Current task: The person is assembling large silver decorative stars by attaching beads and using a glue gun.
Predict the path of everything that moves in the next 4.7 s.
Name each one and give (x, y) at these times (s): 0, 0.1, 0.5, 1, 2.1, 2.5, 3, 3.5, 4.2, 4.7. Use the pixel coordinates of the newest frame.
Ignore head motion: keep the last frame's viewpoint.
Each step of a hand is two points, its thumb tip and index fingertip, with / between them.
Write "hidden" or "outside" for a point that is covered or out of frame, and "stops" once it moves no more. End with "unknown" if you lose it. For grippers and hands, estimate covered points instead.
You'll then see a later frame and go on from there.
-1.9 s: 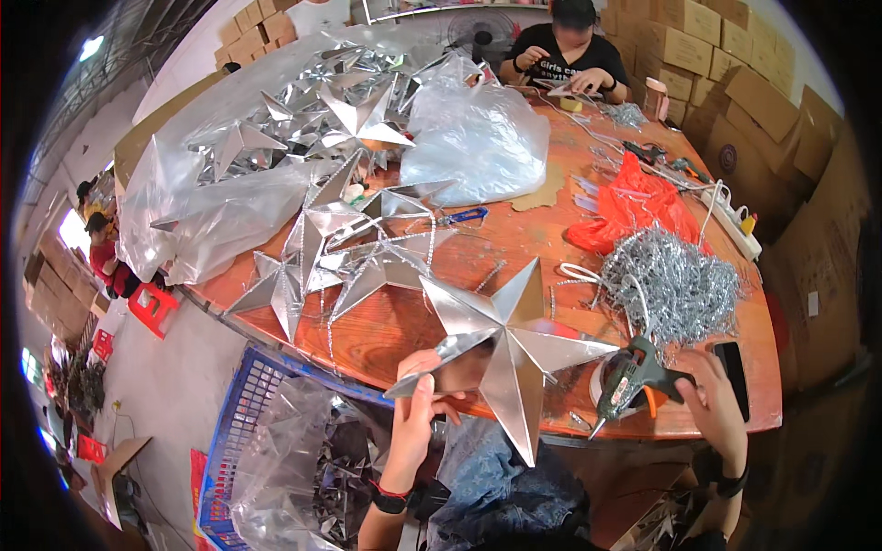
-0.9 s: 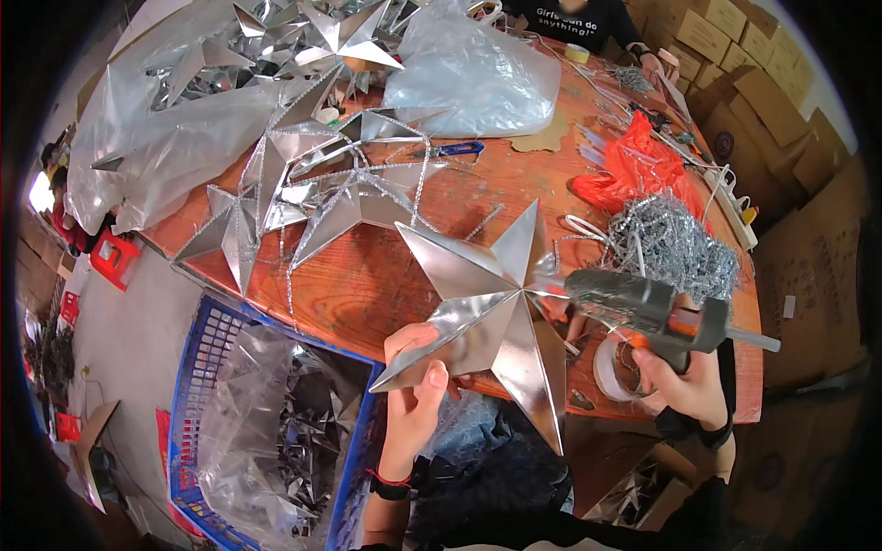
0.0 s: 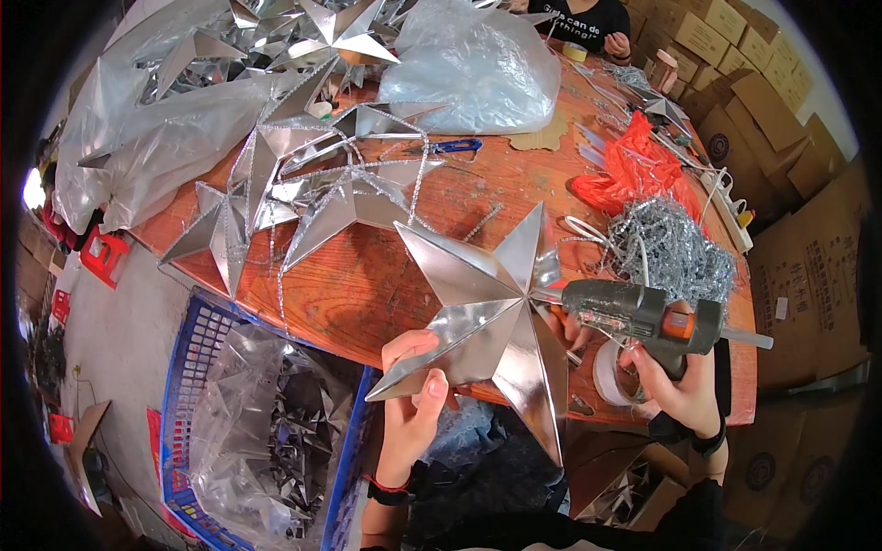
large silver star: (515, 306) (515, 307) (519, 305) (515, 306) (508, 304) (498, 299) (494, 297) (517, 297) stops
dark green glue gun: (641, 317) (651, 321) (655, 387) (651, 398) (656, 452) (646, 365) (647, 351) stops
silver bead strand: hidden hidden hidden hidden hidden hidden hidden hidden (817, 222) outside
left hand: (440, 375)/(428, 341) (440, 376)/(424, 341) (438, 376)/(424, 342) (428, 375)/(414, 344) (404, 370)/(395, 337) (381, 368)/(391, 352) (388, 360)/(387, 345) (383, 360)/(392, 333) (333, 387)/(375, 371) outside/(557, 545)
right hand: (633, 365)/(640, 330) (637, 368)/(644, 333) (650, 423)/(663, 382) (639, 435)/(648, 397) (652, 481)/(662, 435) (668, 369)/(663, 360) (717, 290)/(719, 289) (697, 220)/(699, 217) unknown

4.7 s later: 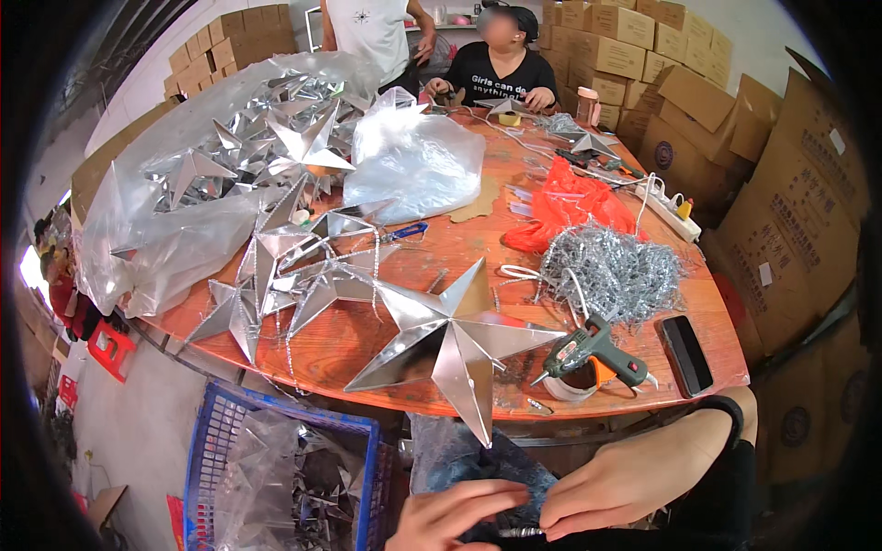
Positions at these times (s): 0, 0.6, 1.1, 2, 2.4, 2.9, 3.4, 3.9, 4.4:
silver bead strand: (521, 532) (518, 513) (485, 509) hidden hidden hidden hidden (521, 455) (485, 402)
left hand: (508, 545)/(514, 501) (496, 522)/(493, 527) (391, 540)/(404, 544) (407, 541)/(412, 517) (516, 537)/(514, 496) (507, 497)/(499, 493) (504, 505)/(497, 501) (493, 505)/(495, 497) (510, 512)/(514, 503)
right hand: (567, 539)/(556, 528) (561, 507)/(541, 499) (598, 467)/(563, 466) (622, 524)/(600, 524) (572, 511)/(533, 513) (545, 502)/(522, 487) (535, 509)/(525, 497) (560, 421)/(554, 408) (478, 316)/(473, 306)

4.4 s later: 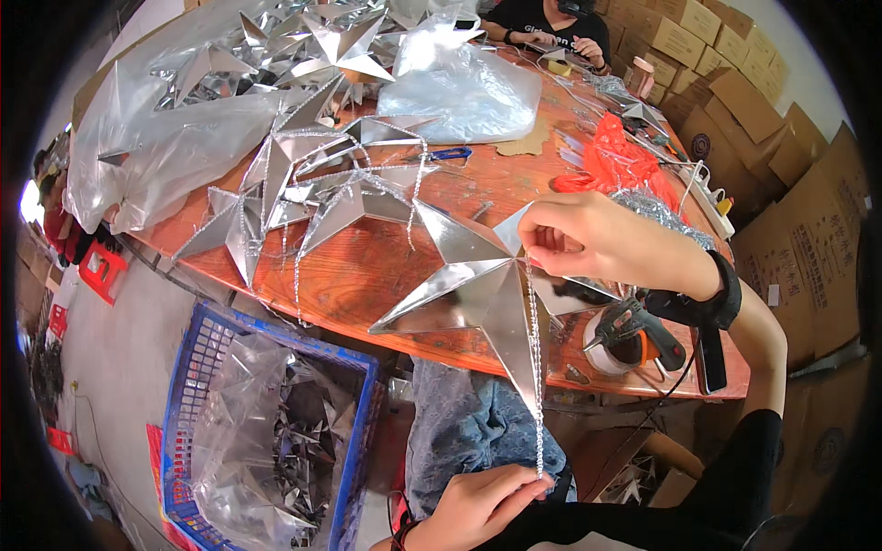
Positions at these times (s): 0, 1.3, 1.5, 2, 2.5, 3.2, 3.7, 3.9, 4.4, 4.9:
dark green glue gun: (631, 324) (631, 324) (631, 324) (631, 324) (631, 324) (631, 324) (628, 319) (655, 308) (662, 302) (625, 288)
silver bead strand: (536, 365) (537, 365) (536, 363) (531, 362) (527, 366) (512, 350) (512, 350) (517, 349) (444, 339) (442, 340)
left hand: (535, 491)/(539, 481) (555, 484)/(563, 469) (554, 484)/(560, 470) (542, 484)/(538, 477) (532, 481)/(528, 476) (398, 413)/(396, 405) (521, 367)/(473, 324) (538, 355)/(474, 319) (472, 368)/(443, 321) (478, 371)/(435, 317)
right hand: (546, 262)/(544, 249) (544, 267)/(532, 258) (544, 266)/(531, 257) (539, 266)/(531, 257) (538, 265)/(532, 258) (684, 303)/(695, 297) (647, 342)/(656, 327) (671, 339)/(674, 314) (652, 345)/(655, 317) (621, 326)/(620, 314)

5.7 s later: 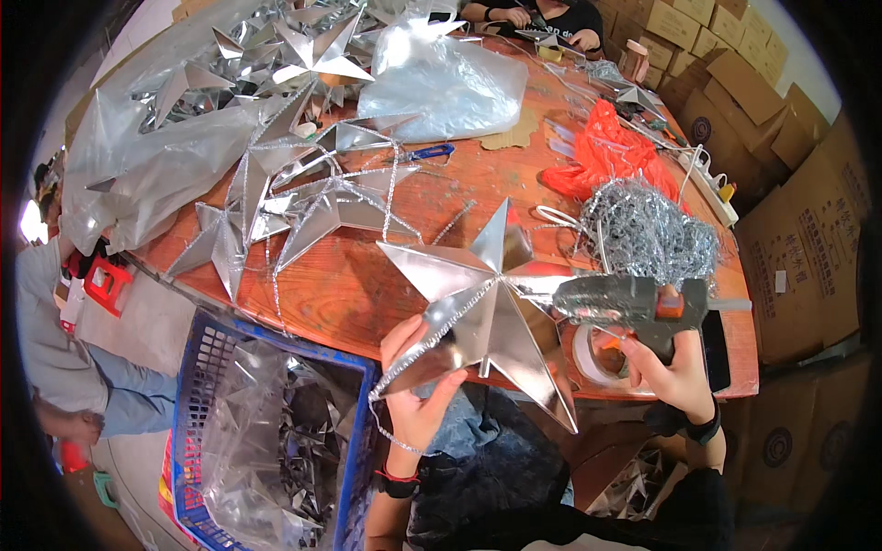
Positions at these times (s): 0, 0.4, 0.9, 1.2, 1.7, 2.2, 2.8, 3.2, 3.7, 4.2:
large silver star: (493, 287) (478, 272) (477, 272) (477, 270) (474, 271) (468, 270) (476, 266) stops
dark green glue gun: (631, 303) (624, 331) (629, 343) (645, 401) (642, 405) (632, 333) (631, 322) stops
silver bead strand: (420, 347) (407, 324) (405, 324) (401, 322) (400, 323) (396, 321) (400, 312) stops
left hand: (465, 373)/(417, 323) (443, 354)/(399, 312) (439, 354)/(395, 313) (436, 351)/(395, 311) (433, 353)/(392, 310) (425, 353)/(389, 313) (432, 344)/(398, 300) (342, 371)/(333, 344) (269, 420)/(268, 406) (550, 545)/(540, 475)
right hand: (621, 348)/(625, 318) (615, 380)/(627, 340) (622, 386)/(629, 356) (642, 432)/(646, 404) (637, 439)/(648, 407) (642, 360)/(650, 340) (674, 241)/(685, 236) (670, 183)/(670, 179) (798, 67)/(781, 55) (626, 520)/(612, 509)

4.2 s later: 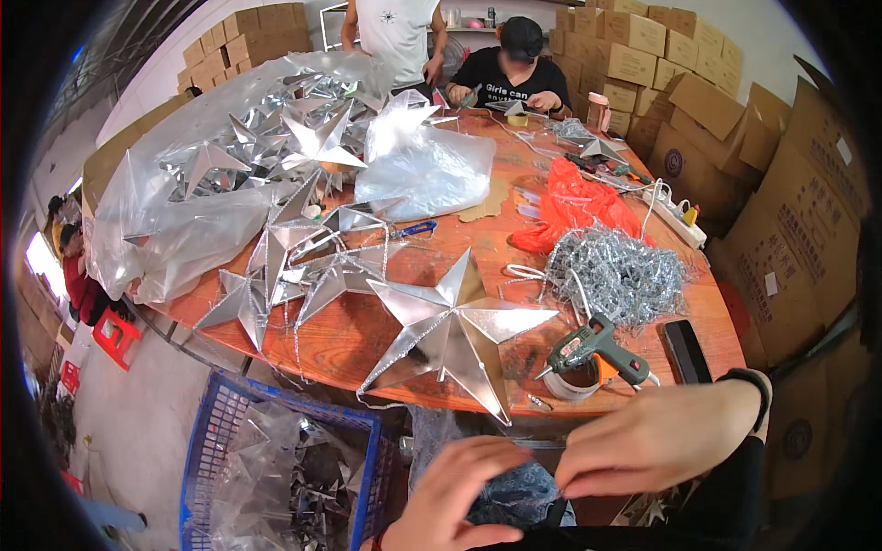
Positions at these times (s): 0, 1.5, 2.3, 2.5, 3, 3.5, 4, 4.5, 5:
silver bead strand: hidden (487, 463) (514, 471) (521, 473) (538, 477) (541, 463) (543, 447) (546, 428) (532, 471)
left hand: (524, 524)/(509, 465) (368, 497)/(379, 503) (538, 500)/(541, 500) (536, 500)/(536, 497) (526, 475)/(527, 471) (527, 476)/(523, 471) (526, 485)/(520, 479) (525, 496)/(519, 490) (539, 498)/(525, 450)
right hand: (586, 490)/(571, 482) (638, 393)/(623, 391) (598, 496)/(560, 497) (595, 494)/(558, 486) (577, 475)/(546, 458) (555, 473)/(550, 461) (551, 479)/(544, 467) (568, 395)/(560, 380) (581, 446)/(567, 451)

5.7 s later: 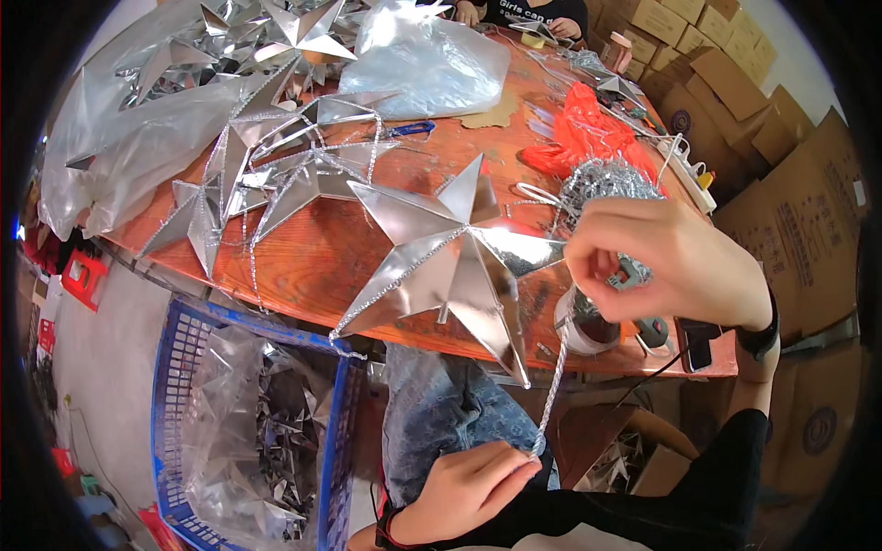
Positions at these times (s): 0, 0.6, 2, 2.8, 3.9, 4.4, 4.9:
dark green glue gun: (645, 328) (645, 328) (645, 328) (645, 328) (645, 328) (607, 297) (656, 310)
silver bead strand: (384, 288) (384, 288) (384, 288) (384, 288) (384, 288) (384, 283) (380, 222)
silver bead strand: (557, 372) (529, 337) (518, 335) (515, 335) (494, 320) (484, 325) (397, 326)
left hand: (533, 471)/(528, 464) (557, 459)/(554, 447) (559, 451)/(557, 440) (547, 456)/(545, 447) (439, 381)/(437, 352) (425, 306)/(441, 322) (377, 262)/(367, 298)
right hand: (598, 298)/(602, 278) (500, 230)/(493, 218) (501, 244)/(494, 227) (512, 256)/(490, 235) (652, 223)/(658, 219) (641, 290)/(643, 285) (666, 334)/(658, 290)

